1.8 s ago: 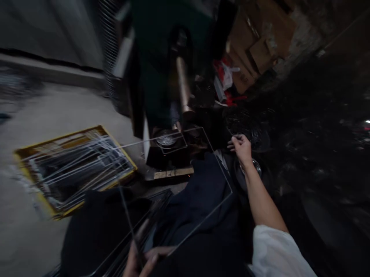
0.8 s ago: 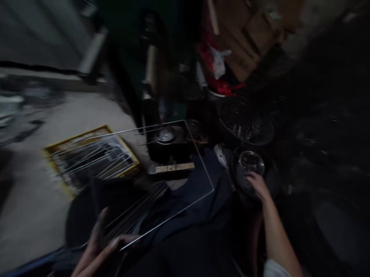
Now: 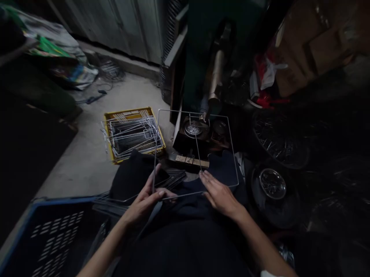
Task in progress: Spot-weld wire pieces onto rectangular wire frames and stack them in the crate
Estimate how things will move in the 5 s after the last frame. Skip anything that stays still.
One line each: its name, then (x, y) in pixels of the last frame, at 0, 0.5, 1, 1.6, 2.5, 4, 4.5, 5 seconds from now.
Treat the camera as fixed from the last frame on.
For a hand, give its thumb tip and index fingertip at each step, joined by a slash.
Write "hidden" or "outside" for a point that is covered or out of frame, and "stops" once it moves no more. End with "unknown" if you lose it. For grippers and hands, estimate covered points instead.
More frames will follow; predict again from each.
rectangular wire frame: (195, 154) (198, 152) (201, 148) (200, 122) (200, 95) hidden hidden hidden
straight wire rod: (198, 151) (205, 146) (204, 137) (204, 125) (203, 97) hidden hidden hidden
left hand: (166, 189)/(159, 167) (167, 182)/(162, 163) (167, 177)/(162, 160) (170, 148)/(165, 131) (174, 115)/(168, 101) unknown

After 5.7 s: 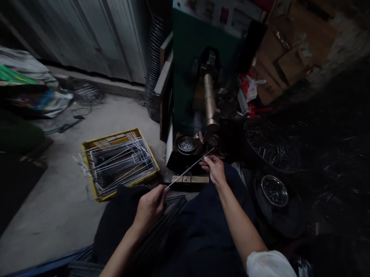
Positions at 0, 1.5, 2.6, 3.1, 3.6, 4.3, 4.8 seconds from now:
rectangular wire frame: (185, 174) (181, 163) hidden hidden (188, 163) (200, 150) (200, 148)
left hand: (168, 190)/(166, 197) (161, 182)/(159, 191) unknown
right hand: (204, 157)/(205, 158) (203, 145)/(204, 147) (268, 183)/(266, 182) (271, 190)/(268, 185) (267, 170)/(265, 172) (199, 155)/(199, 158) (199, 152)/(201, 155)

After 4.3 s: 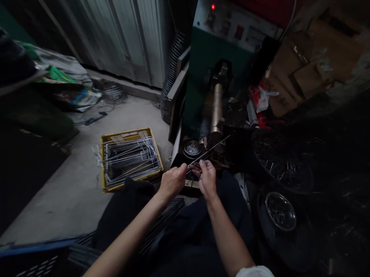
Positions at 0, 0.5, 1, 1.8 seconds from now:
rectangular wire frame: (203, 156) (203, 154) (208, 150) (209, 148)
left hand: (185, 170)/(184, 172) (188, 168)/(187, 169) (190, 165)/(192, 167) (193, 161)/(194, 161)
right hand: (201, 160)/(201, 164) (202, 157)/(204, 161) (205, 155)/(206, 159) (206, 150)/(206, 153)

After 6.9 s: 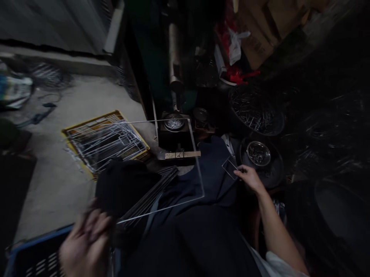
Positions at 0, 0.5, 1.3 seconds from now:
rectangular wire frame: (153, 169) (181, 169) (184, 166)
small U-shaped wire piece: (230, 168) (248, 151) (185, 138)
left hand: (99, 210)/(104, 200) (150, 214)/(145, 190) (163, 199)/(156, 184)
right hand: (234, 171)/(235, 171) (252, 146)/(251, 142) (192, 129)/(193, 132)

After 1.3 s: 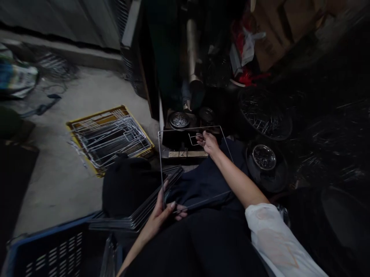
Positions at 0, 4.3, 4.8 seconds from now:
rectangular wire frame: (195, 168) hidden (189, 158)
small U-shaped wire piece: (195, 138) hidden (183, 120)
right hand: (203, 130)/(204, 133) (252, 169)/(253, 168) (268, 185)/(260, 176)

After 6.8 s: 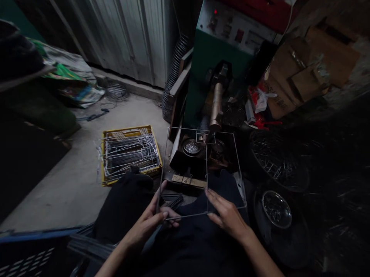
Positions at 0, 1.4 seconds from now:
rectangular wire frame: (202, 172) (201, 121)
small U-shaped wire piece: (206, 137) (201, 99)
straight wire rod: (207, 168) (203, 123)
left hand: (168, 211)/(162, 186) (176, 141)/(170, 126)
right hand: (212, 213)/(206, 191) (211, 144)/(214, 134)

